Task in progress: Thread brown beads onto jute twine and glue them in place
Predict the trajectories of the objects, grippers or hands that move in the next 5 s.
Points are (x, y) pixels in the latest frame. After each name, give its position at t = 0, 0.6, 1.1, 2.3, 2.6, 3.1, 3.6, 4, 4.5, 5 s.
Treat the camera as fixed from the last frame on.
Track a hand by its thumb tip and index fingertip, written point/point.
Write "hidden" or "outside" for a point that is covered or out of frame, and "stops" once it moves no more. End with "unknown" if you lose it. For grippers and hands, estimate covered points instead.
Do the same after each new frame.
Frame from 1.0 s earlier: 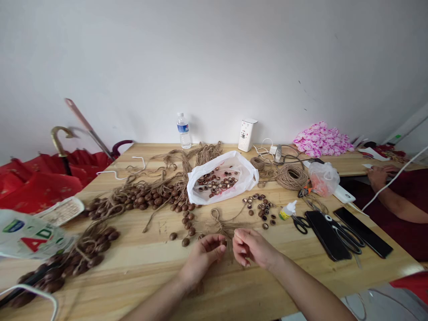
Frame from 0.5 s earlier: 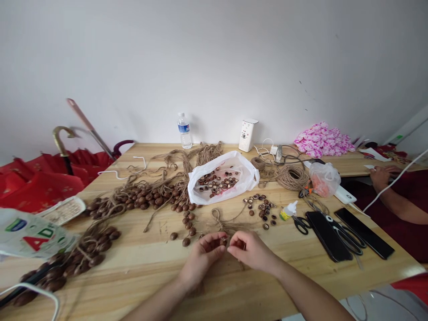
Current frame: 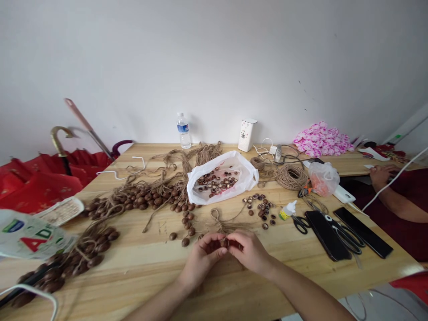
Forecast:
left hand: (226, 248)/(225, 238) (224, 248)/(225, 239) (223, 246)/(226, 237) (225, 245)/(226, 237) (225, 245)/(227, 237) (224, 249)/(223, 241) (224, 251)/(226, 247) (224, 247)/(225, 237) (224, 248)/(224, 240) (223, 244)/(224, 241)
right hand: (229, 246)/(225, 244) (229, 246)/(225, 253) (227, 244)/(225, 251) (223, 245)/(224, 247) (225, 245)/(225, 246) (225, 247)/(222, 245) (223, 249)/(227, 245) (223, 247)/(227, 242) (222, 247)/(230, 254) (222, 246)/(225, 253)

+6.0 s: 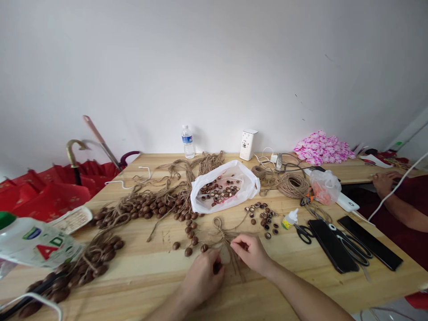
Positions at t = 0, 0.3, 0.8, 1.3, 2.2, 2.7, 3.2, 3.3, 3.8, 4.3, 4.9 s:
brown bead: (217, 267) (217, 267) (218, 262) (220, 258) (220, 271) (222, 271) (222, 270) (222, 270) (217, 262) (212, 259) (220, 250)
left hand: (218, 268)/(220, 270) (218, 268)/(220, 269) (221, 264)/(225, 245) (224, 258)/(224, 239) (226, 272)/(236, 250) (227, 272)/(237, 250) (227, 272)/(236, 246) (227, 271)/(236, 246) (223, 261)/(223, 239) (224, 252)/(221, 234) (218, 247)/(224, 238)
right hand: (232, 243)/(232, 250) (232, 244)/(232, 251) (232, 245)/(231, 251) (231, 247)/(231, 252) (229, 253)/(232, 253) (231, 251)/(230, 256) (233, 248)/(228, 252) (234, 248)/(229, 252) (245, 234)/(238, 235) (241, 236)/(235, 237) (239, 238)/(232, 240)

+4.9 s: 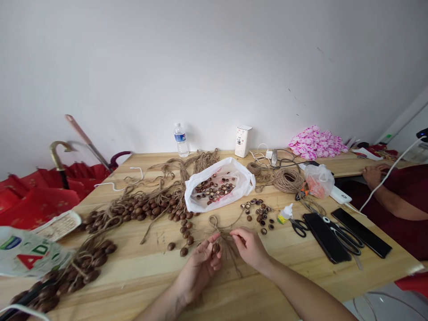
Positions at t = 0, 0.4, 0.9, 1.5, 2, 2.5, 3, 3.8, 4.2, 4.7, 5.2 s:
brown bead: (215, 248) (215, 247) (222, 249) (224, 252) (224, 254) (224, 254) (224, 255) (223, 251) (223, 249) stops
left hand: (213, 245)/(220, 236) (213, 244)/(219, 235) (221, 250)/(223, 238) (226, 257)/(230, 249) (226, 257)/(230, 263) (227, 256)/(231, 262) (227, 257)/(231, 263) (224, 252)/(231, 245) (225, 253)/(231, 245) (224, 253)/(231, 248) (222, 250)/(228, 245)
right hand: (235, 235)/(228, 237) (235, 236)/(228, 238) (223, 254)/(223, 247) (223, 261)/(226, 253) (221, 265)/(227, 259) (220, 263)/(227, 260) (221, 263)/(228, 260) (221, 258)/(225, 254) (222, 255)/(223, 252) (223, 254)/(223, 252) (225, 253)/(221, 251)

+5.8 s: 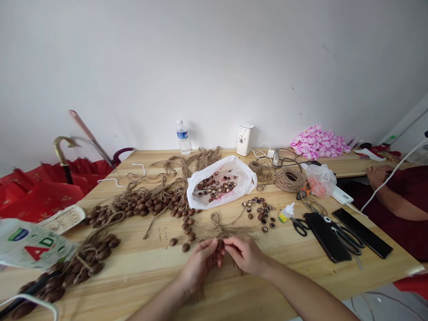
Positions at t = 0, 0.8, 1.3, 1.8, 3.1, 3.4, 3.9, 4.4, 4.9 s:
left hand: (219, 239)/(224, 248) (225, 249)/(227, 239) (225, 249)/(227, 240) (224, 249)/(227, 241) (227, 252)/(230, 244) stops
right hand: (228, 247)/(222, 248) (229, 248)/(222, 246) (228, 248)/(222, 246) (229, 248)/(223, 247) (229, 247)/(224, 249) (229, 247)/(224, 249) (233, 241)/(229, 241) (261, 209)/(254, 203) (242, 225)/(236, 228)

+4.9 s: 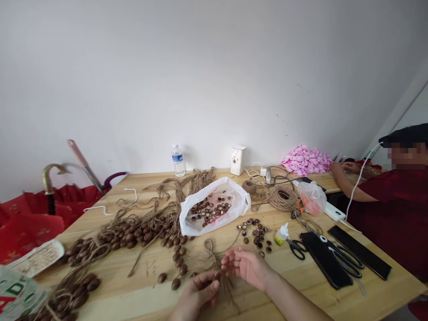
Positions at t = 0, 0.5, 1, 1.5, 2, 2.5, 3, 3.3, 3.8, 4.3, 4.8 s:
knotted jute twine bundle: (214, 256) (214, 257) (215, 257) (214, 255) (214, 256) (214, 258) (214, 258) (214, 258) (213, 256) (217, 254) (219, 246)
left hand: (219, 281)/(223, 278) (219, 280)/(222, 278) (220, 281)/(223, 278) (219, 278)/(223, 276) (219, 277)/(221, 279) (216, 277)/(218, 266) (213, 272)/(218, 273) (212, 271)/(217, 268) (216, 276)/(218, 267) (199, 292)/(205, 293) (187, 280)/(190, 280)
right hand: (235, 251)/(230, 255) (235, 252)/(230, 255) (233, 254)/(229, 258) (232, 258)/(228, 260) (231, 260)/(228, 261) (230, 260)/(227, 263) (246, 234)/(239, 233) (254, 229)/(250, 228) (225, 274)/(223, 276) (220, 260)/(210, 250) (223, 253)/(216, 240)

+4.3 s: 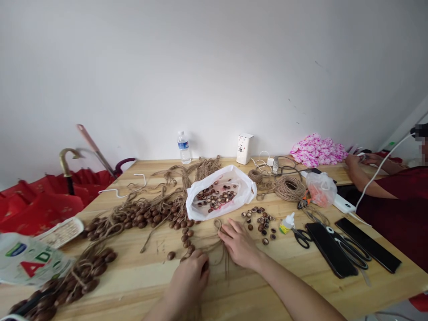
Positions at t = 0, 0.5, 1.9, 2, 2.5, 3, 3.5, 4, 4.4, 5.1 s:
brown bead shell: hidden hidden hidden hidden hidden hidden (256, 230) (226, 264) (227, 267) hidden
left hand: (205, 271)/(211, 271) (194, 259)/(197, 259) (222, 276)/(224, 281) (220, 275)/(222, 281) (215, 273)/(216, 284) (218, 274)/(219, 279) (222, 266)/(224, 275) (224, 263)/(230, 263) (226, 264)/(229, 267) (223, 258)/(226, 267)
right hand: (225, 244)/(215, 234) (228, 237)/(221, 226) (266, 221)/(264, 222) (263, 225)/(261, 223) (269, 221)/(261, 217) (268, 231)/(260, 226) (256, 230)/(245, 220) (231, 267)/(220, 259) (229, 272)/(218, 263) (268, 222)/(258, 217)

